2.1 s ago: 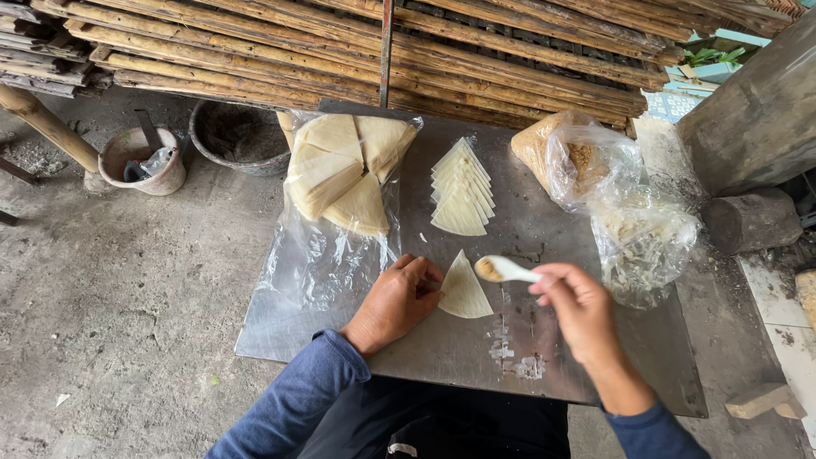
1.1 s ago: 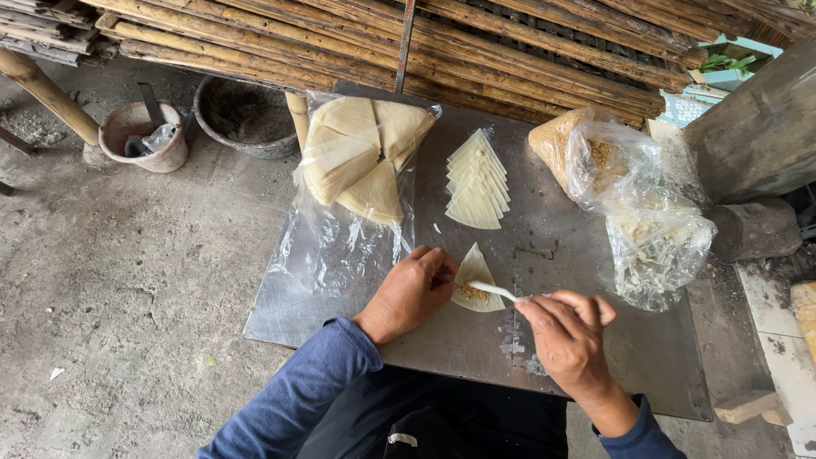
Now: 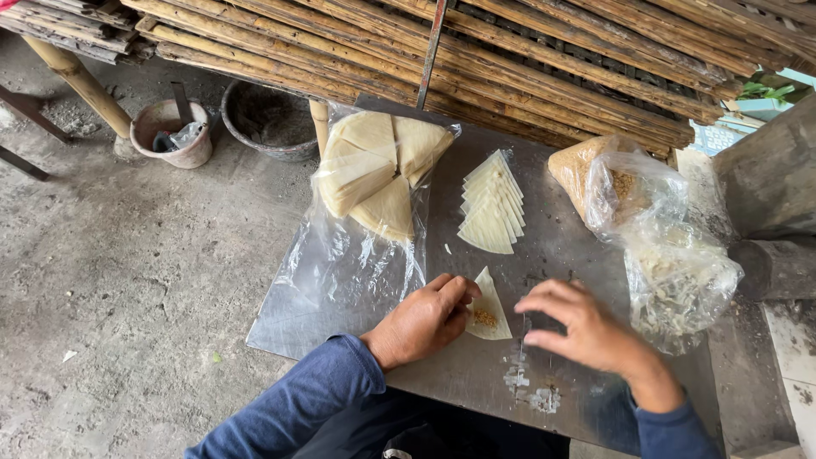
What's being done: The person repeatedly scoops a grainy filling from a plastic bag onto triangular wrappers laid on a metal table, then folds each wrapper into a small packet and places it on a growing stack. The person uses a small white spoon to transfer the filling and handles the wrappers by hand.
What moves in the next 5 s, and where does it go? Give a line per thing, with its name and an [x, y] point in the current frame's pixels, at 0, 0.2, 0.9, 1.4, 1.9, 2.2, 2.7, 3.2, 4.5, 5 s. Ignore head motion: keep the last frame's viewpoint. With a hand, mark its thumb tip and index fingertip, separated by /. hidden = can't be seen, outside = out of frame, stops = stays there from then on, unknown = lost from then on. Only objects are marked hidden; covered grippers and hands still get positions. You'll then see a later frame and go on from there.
triangular pastry wrapper: [487, 310] [484, 310] [483, 311] [482, 309] [482, 307] [483, 302] [483, 299] [482, 296] [485, 290] [485, 287]
left hand: [462, 318]/[472, 293] [463, 322]/[473, 296] [470, 322]/[468, 307] [472, 325]/[469, 315] [475, 327]/[473, 318] [473, 330]/[478, 316] [476, 330]/[476, 315] [475, 324]/[475, 310] [477, 315]/[477, 304] [478, 307]/[480, 294]
right hand: [525, 332]/[519, 307] [509, 340]/[505, 328] [504, 340]/[504, 330] [504, 325]/[497, 316] [489, 333]/[491, 320] [488, 341]/[487, 327] [486, 352]/[488, 327] [494, 321]/[490, 312] [485, 319]/[488, 312] [487, 316]/[488, 308]

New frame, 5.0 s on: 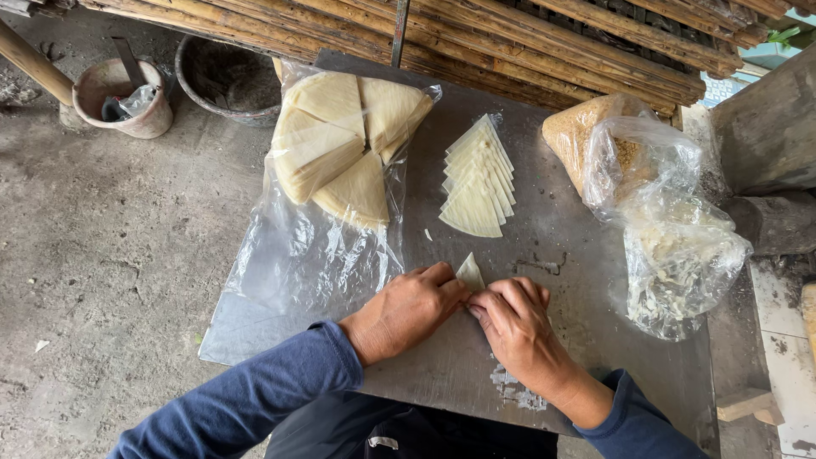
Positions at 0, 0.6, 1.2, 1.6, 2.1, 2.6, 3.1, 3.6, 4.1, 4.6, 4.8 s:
left hand: [461, 305]/[463, 289] [461, 302]/[453, 291] [461, 293]/[450, 279] [458, 286]/[452, 273] [460, 285]/[454, 271] [458, 282]/[454, 269] [460, 279]/[456, 266] [457, 276]/[456, 259] [456, 277]/[456, 254] [463, 271]/[461, 256] [466, 274]/[461, 259]
right hand: [471, 311]/[472, 303] [469, 311]/[472, 299] [470, 305]/[472, 292] [469, 303]/[469, 290] [469, 298]/[472, 287] [470, 293]/[473, 278] [474, 287]/[475, 271] [477, 281]/[478, 267] [483, 289]/[474, 261] [480, 284]/[482, 255] [475, 280]/[480, 262]

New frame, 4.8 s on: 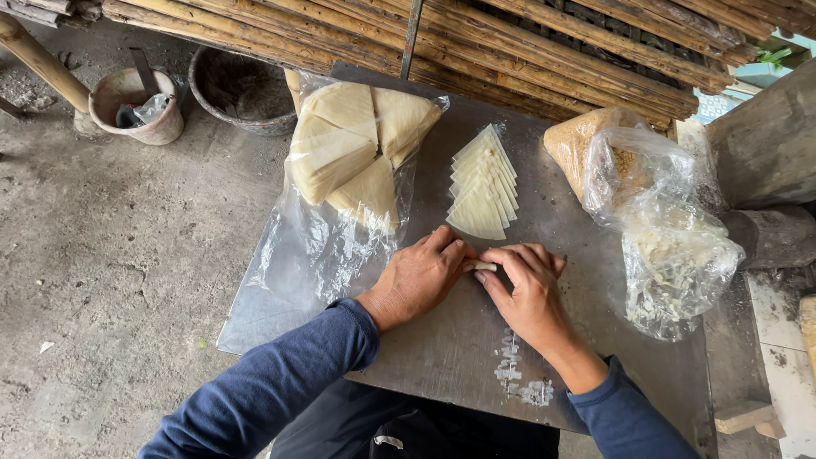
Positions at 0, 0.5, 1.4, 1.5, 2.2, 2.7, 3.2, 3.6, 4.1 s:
triangular pastry wrapper: [483, 265] [489, 417] hidden hidden hidden hidden hidden hidden hidden
triangular pastry wrapper: hidden [482, 213] [482, 213] [482, 213] [493, 199] [519, 211] [484, 268] [495, 271] [493, 270]
left hand: [472, 266]/[468, 253] [452, 242]/[453, 229] [455, 213]/[453, 203] [461, 208]/[454, 200] [469, 212]/[462, 208] [469, 225]/[466, 226] [476, 257]/[464, 236] [468, 269]/[471, 249] [468, 267]/[467, 248]
right hand: [480, 273]/[485, 256] [508, 425]/[511, 409] [453, 445]/[440, 435] outside/[458, 453] [509, 194]/[509, 182] [522, 223]/[522, 216] [495, 275]/[504, 257] [624, 206]/[628, 184] [642, 184]/[643, 178]

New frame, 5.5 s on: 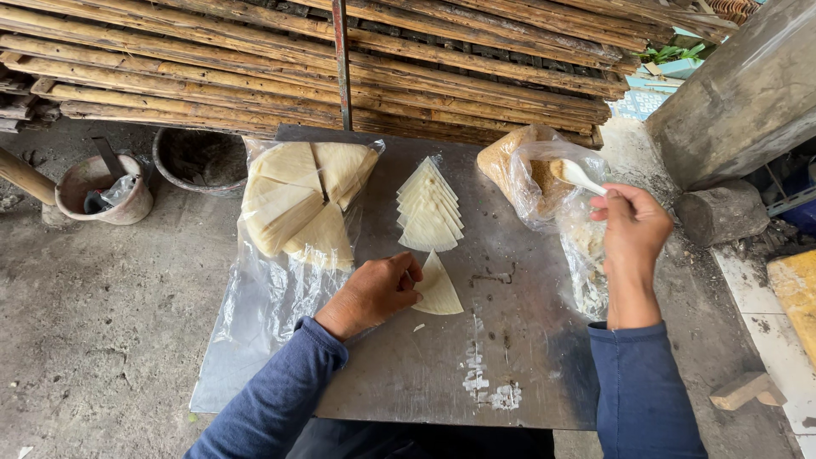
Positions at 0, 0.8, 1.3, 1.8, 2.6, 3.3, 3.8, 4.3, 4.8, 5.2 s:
small white spoon: [579, 176] [451, 293] [441, 297] [461, 288] [537, 205] stops
left hand: [415, 297]/[413, 279] [412, 297]/[412, 277] [408, 292]/[410, 276] [409, 292]/[410, 277] [413, 289]/[415, 277] [417, 299]/[420, 277] [419, 298]/[422, 279] [421, 305]/[425, 302] [424, 310]/[426, 296] [424, 301]/[430, 292]
right hand: [611, 193]/[605, 184] [494, 302]/[489, 293] [486, 316]/[478, 305] [503, 307]/[501, 302] [497, 288]/[494, 267] [458, 309]/[457, 301] [443, 312]/[443, 296] [438, 317]/[432, 304] [434, 323]/[432, 304] [439, 301]/[436, 292]

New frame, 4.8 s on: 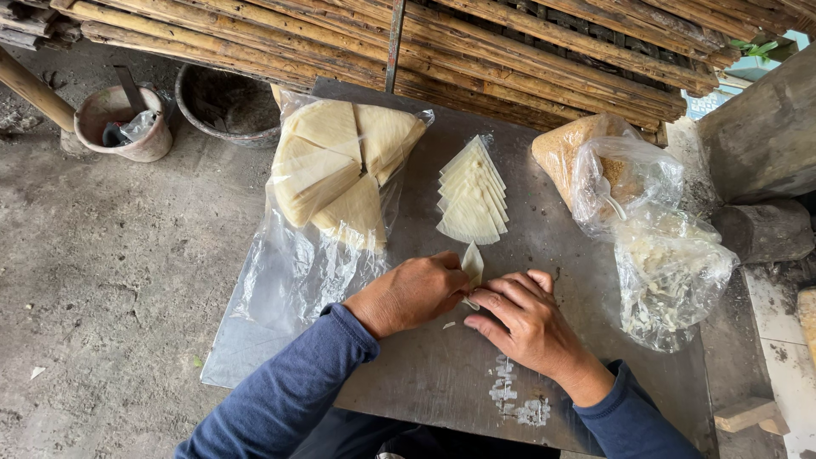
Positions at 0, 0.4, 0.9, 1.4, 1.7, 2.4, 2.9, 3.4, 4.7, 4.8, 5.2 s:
left hand: [462, 302]/[466, 287] [464, 293]/[470, 284] [467, 276]/[469, 271] [470, 281]/[469, 274] [467, 284]/[469, 273] [467, 275]/[465, 268] [468, 273]/[467, 263] [470, 267]/[464, 257] [471, 272]/[474, 257] [466, 269]/[476, 253] [466, 263]/[464, 252]
right hand: [471, 318]/[473, 298] [480, 295]/[478, 285] [479, 285]/[479, 278] [481, 294]/[479, 282] [479, 293]/[477, 281] [477, 285]/[478, 270] [477, 277]/[476, 268] [481, 272]/[480, 262] [475, 305]/[477, 273] [470, 300]/[479, 265] [469, 285]/[483, 240]

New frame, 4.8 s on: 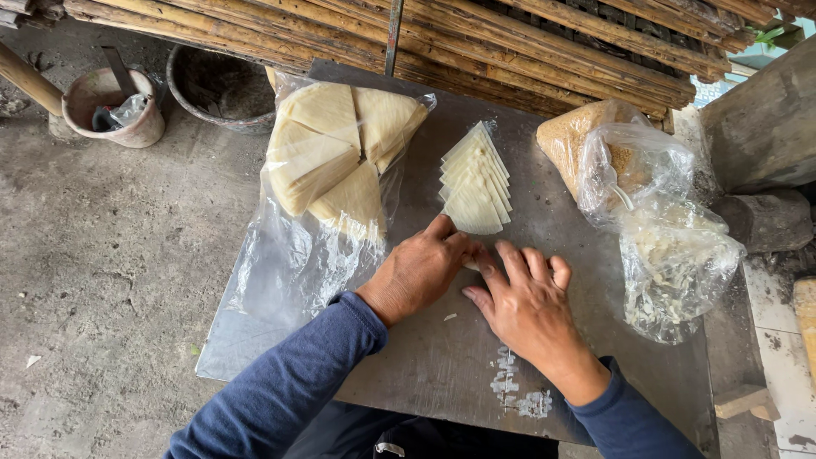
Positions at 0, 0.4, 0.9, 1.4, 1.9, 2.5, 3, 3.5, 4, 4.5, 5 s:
small white spoon: [622, 196] [622, 196] [622, 196] [622, 196] [622, 196] [622, 196] [622, 196] [622, 196] [622, 196] [631, 168] [639, 168]
triangular pastry wrapper: [473, 261] [478, 252] [491, 261] [442, 439] hidden hidden hidden hidden hidden hidden hidden
triangular pastry wrapper: hidden hidden hidden [474, 206] [479, 199] [474, 194] [517, 163] [484, 281] [490, 296] stops
left hand: [464, 260]/[475, 244] [465, 253]/[463, 242] [472, 244]/[470, 236] [447, 213]/[438, 203] [461, 201]/[449, 199] [461, 204]/[451, 201] [454, 198]/[449, 191] [472, 253]/[464, 251] [471, 294]/[467, 266] [479, 302]/[468, 272] [470, 304]/[464, 288]
right hand: [469, 292]/[478, 256] [468, 277]/[482, 230] [495, 271]/[501, 259] [448, 441]/[447, 425] [435, 438]/[427, 413] [471, 213]/[473, 185] [528, 150]/[532, 146] [480, 318]/[479, 299] [622, 207]/[643, 187] [638, 195]/[646, 180] [668, 187]/[664, 183]

